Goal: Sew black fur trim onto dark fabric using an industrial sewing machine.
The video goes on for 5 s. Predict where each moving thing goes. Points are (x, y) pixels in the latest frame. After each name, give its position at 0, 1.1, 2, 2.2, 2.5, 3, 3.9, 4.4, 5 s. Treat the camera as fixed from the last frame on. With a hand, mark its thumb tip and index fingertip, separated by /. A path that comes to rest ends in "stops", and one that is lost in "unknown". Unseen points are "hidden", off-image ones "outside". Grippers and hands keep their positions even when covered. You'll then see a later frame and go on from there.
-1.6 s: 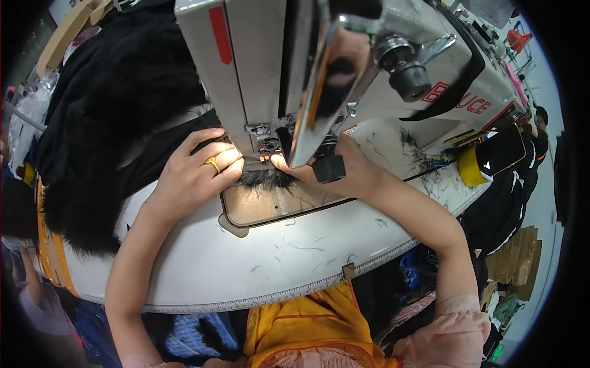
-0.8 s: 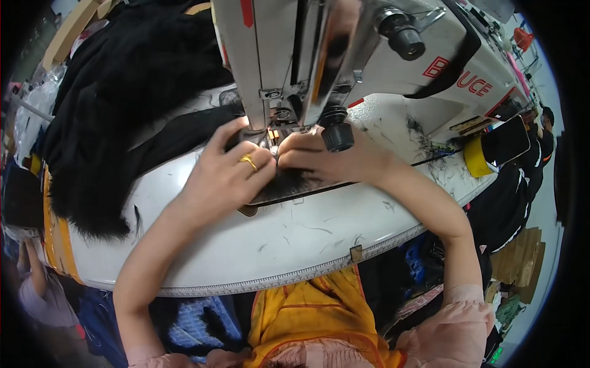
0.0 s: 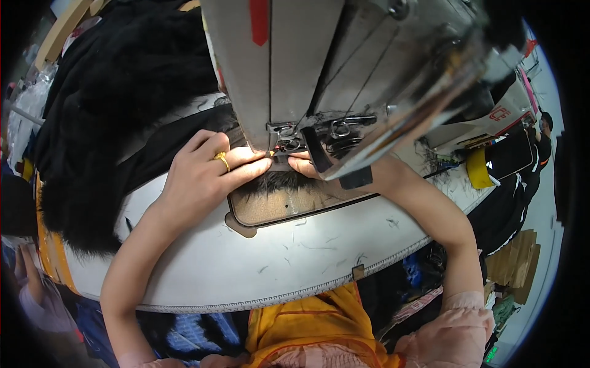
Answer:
black garment with fur trim: (124, 115) (118, 121) (122, 112) (121, 114) (120, 110) (102, 114) (89, 121) (84, 132) (98, 126)
left hand: (238, 177)/(259, 162) (226, 162)/(242, 155) (236, 175)/(250, 167) (242, 177)/(251, 167) (238, 174)/(256, 158) (275, 168)/(242, 127) (329, 190)/(334, 186) (278, 224)/(307, 207) (257, 156)/(260, 157)
right hand: (317, 177)/(320, 173) (316, 170)/(292, 161) (306, 167)/(294, 156) (309, 168)/(292, 158) (306, 166)/(287, 156) (309, 164)/(285, 153) (353, 166)/(337, 146) (323, 152)/(304, 151) (289, 111)/(288, 116)

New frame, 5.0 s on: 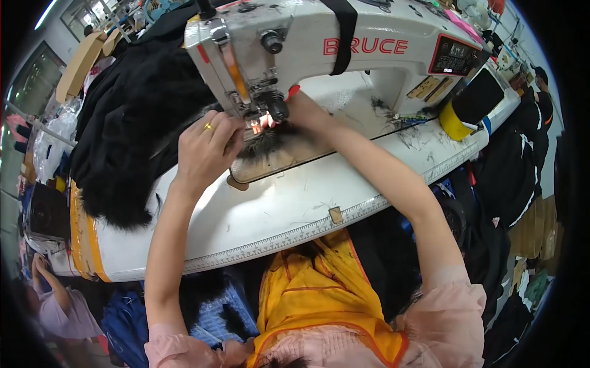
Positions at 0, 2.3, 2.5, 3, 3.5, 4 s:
black garment with fur trim: (138, 124) (147, 125) stops
right hand: (264, 106)/(265, 110) (296, 154)/(271, 146) (293, 156)/(271, 146) (293, 155)/(270, 145) (293, 156)/(270, 145) (285, 136)/(284, 125)

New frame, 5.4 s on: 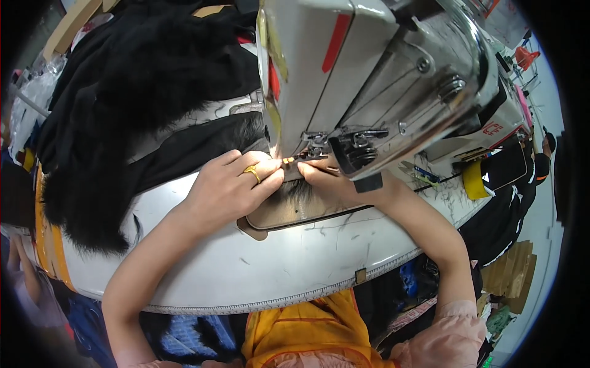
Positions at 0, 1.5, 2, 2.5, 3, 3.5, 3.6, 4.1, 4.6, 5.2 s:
black garment with fur trim: (138, 106) (97, 159) (94, 179) (91, 188) (155, 313) (477, 299) (485, 291) hidden hidden hidden
black zippered garment: hidden (147, 18) (147, 18) (147, 18) (147, 18) (147, 18) (147, 18) (147, 18) outside (183, 101)
left hand: (257, 191)/(273, 176) (139, 147)/(151, 137) (61, 269)/(67, 245) (89, 269)/(82, 246) outside (389, 332)/(421, 323) (395, 327)/(430, 323) (342, 310)/(360, 301) (180, 83)/(187, 68) (41, 208)/(41, 204)
right hand: (311, 178)/(300, 174) (333, 171)/(319, 164) (145, 305)/(146, 291) (142, 289)/(144, 265) (166, 338)/(158, 250) unknown

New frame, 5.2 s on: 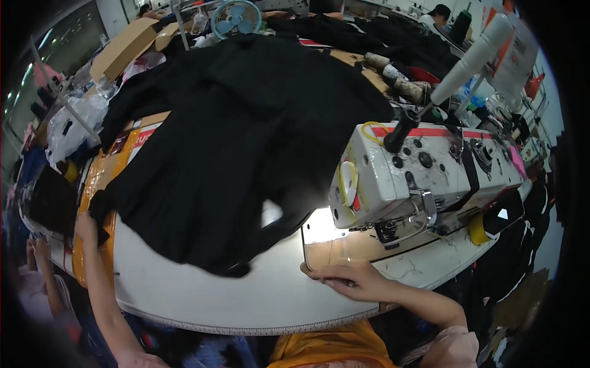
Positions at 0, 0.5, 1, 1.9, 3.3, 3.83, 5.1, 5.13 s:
black zippered garment: (240, 152) (229, 145) (136, 145) (199, 228) (201, 247) (228, 228) (211, 233) (212, 229)
left hand: (88, 216)/(87, 212) (220, 163)/(225, 131) (70, 232)/(69, 217) (144, 143)/(133, 91) (102, 226)/(99, 192) (205, 159)/(197, 139) (190, 291)/(198, 288) (189, 291)/(198, 288)
right hand: (328, 284)/(312, 274) (262, 202)/(282, 159) (211, 110)/(223, 79) (247, 215)/(235, 206) (266, 340)/(234, 295) (267, 291)/(242, 269) (222, 300)/(216, 282) (221, 299)/(213, 281)

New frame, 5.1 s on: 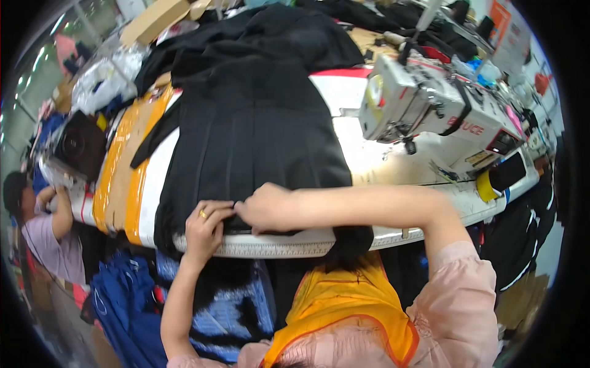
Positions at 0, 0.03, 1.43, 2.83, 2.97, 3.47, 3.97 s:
black zippered garment: (254, 147) (254, 145) (252, 155) (263, 178) (254, 182) (295, 188) (275, 148)
left hand: (219, 218)/(230, 211) (219, 218)/(230, 212) (218, 218)/(227, 211) (237, 240)/(231, 218) (181, 196)/(180, 190) (257, 171)/(251, 134) (313, 131)/(306, 117)
right hand: (251, 228)/(247, 210) (250, 228)/(243, 210) (259, 234)/(258, 224) (264, 94)/(263, 88) (247, 181)/(230, 178) (379, 185)/(377, 179) (366, 191)/(352, 176)

